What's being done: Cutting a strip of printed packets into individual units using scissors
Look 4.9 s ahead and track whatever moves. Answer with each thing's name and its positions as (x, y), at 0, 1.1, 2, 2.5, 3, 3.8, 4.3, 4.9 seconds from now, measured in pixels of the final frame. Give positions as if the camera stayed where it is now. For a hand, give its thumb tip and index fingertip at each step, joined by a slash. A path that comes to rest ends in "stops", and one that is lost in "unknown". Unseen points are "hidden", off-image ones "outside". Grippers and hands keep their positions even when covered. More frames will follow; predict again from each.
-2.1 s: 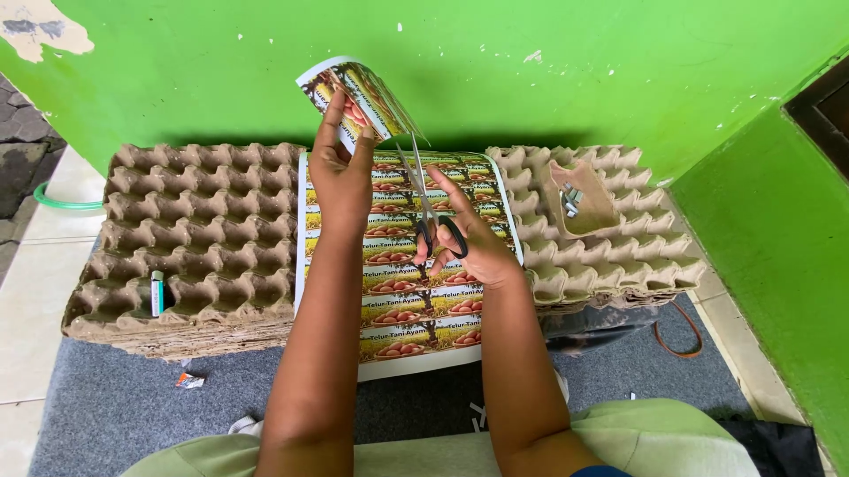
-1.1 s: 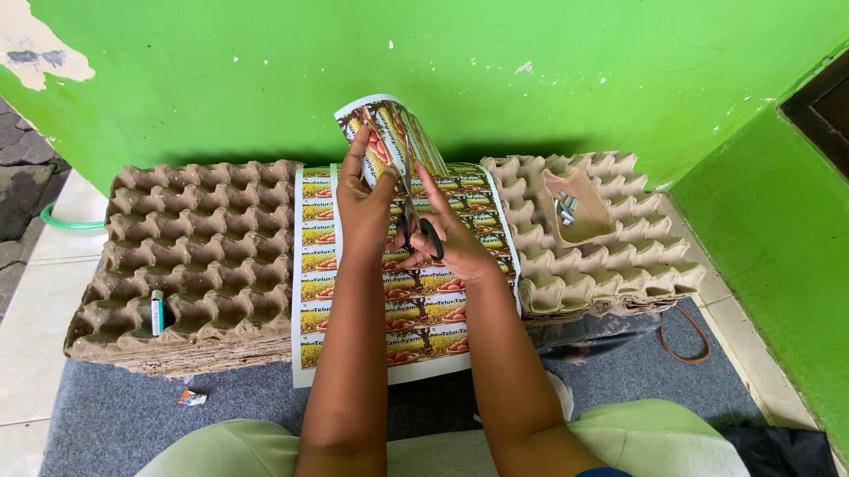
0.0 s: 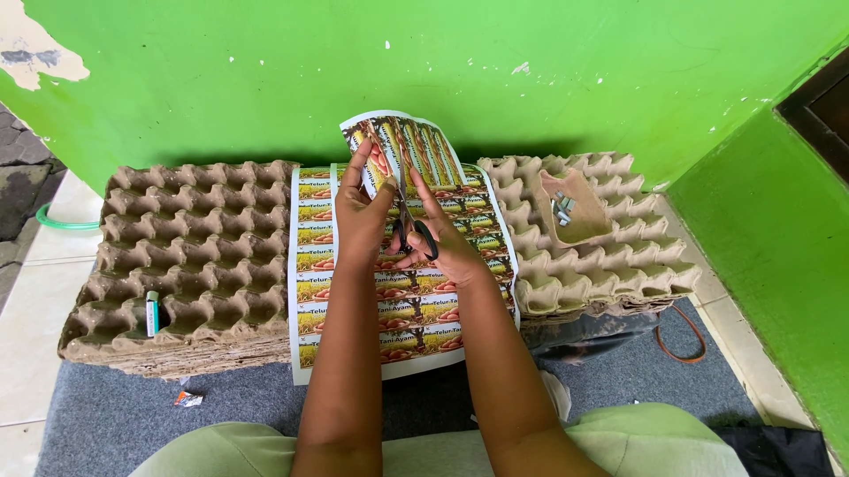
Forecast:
right hand: (402, 238)/(413, 172) (410, 230)/(411, 174) (412, 229)/(411, 175) (411, 227)/(411, 176) (408, 226)/(410, 177) (404, 229)/(411, 178) (415, 221)/(411, 179) (408, 215)/(404, 155)

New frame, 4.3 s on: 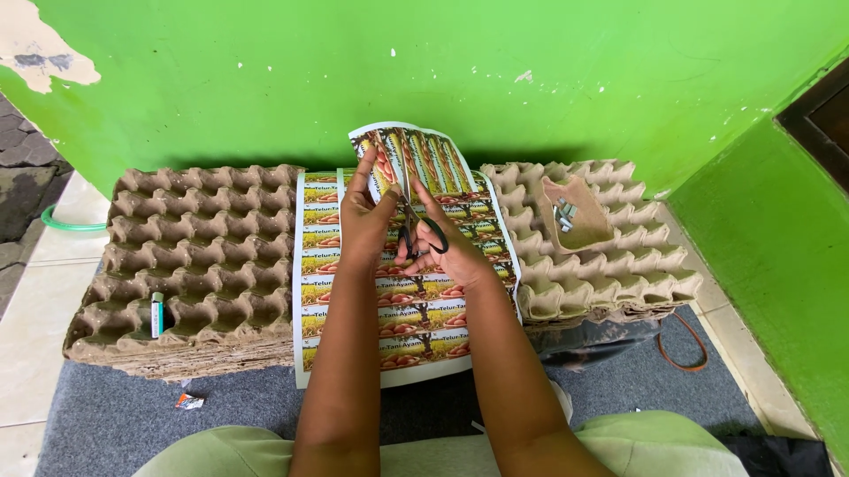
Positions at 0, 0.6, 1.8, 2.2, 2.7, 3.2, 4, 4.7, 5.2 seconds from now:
left hand: (396, 189)/(369, 149) (397, 186)/(368, 143) (402, 196)/(370, 157) (399, 195)/(367, 157) (401, 193)/(369, 155) (400, 195)/(369, 159) (397, 196)/(367, 160) (388, 186)/(356, 165) (392, 184)/(375, 168)
right hand: (419, 225)/(415, 184) (412, 219)/(408, 161) (415, 225)/(415, 178) stops

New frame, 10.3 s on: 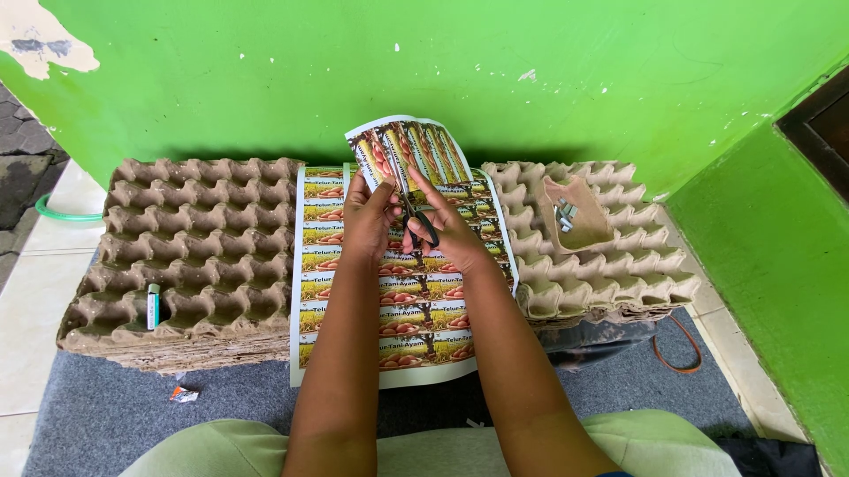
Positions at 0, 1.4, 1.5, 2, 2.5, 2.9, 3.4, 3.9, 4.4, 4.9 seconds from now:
strip of printed labels: (409, 154) (403, 153) (405, 153) (404, 153) (405, 155) (405, 154) (407, 154) (402, 150) (396, 151) (391, 148)
left hand: (391, 180)/(381, 164) (389, 173)/(384, 165) (385, 169)/(381, 162) (390, 173)/(385, 168) (392, 175)/(385, 169) (391, 173)/(384, 166) (394, 174)/(385, 170) (394, 170)/(391, 180) stops
right hand: (406, 225)/(414, 170) (407, 226)/(415, 170) (407, 226)/(415, 171) (406, 217)/(412, 164) (406, 218)/(414, 164) (404, 220)/(414, 164) (405, 215)/(412, 163) (406, 207)/(406, 142) (399, 213)/(407, 150) (404, 214)/(409, 155)

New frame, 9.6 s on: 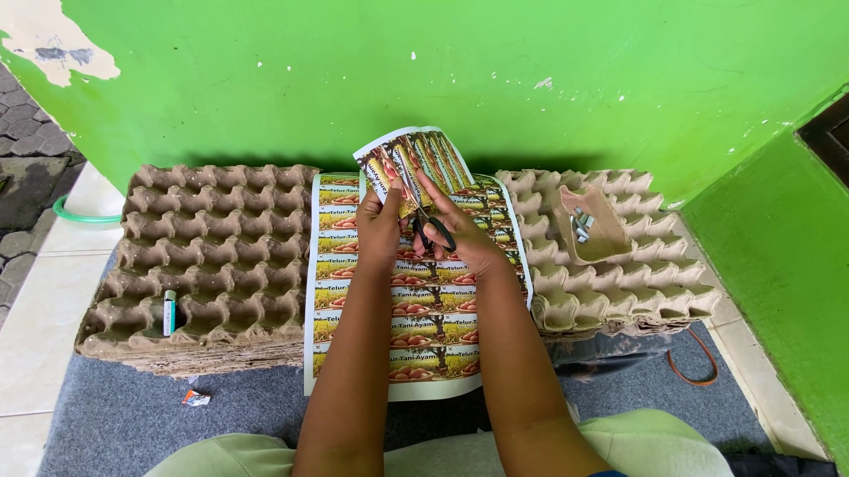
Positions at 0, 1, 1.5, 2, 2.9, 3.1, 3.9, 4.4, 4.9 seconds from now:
left hand: (397, 186)/(403, 191) (389, 180)/(402, 189) (387, 186)/(399, 182) (386, 185)/(397, 178) (390, 185)/(401, 192) (391, 184)/(401, 194) (380, 179)/(394, 177) (386, 182)/(393, 175) (389, 182)/(393, 169)

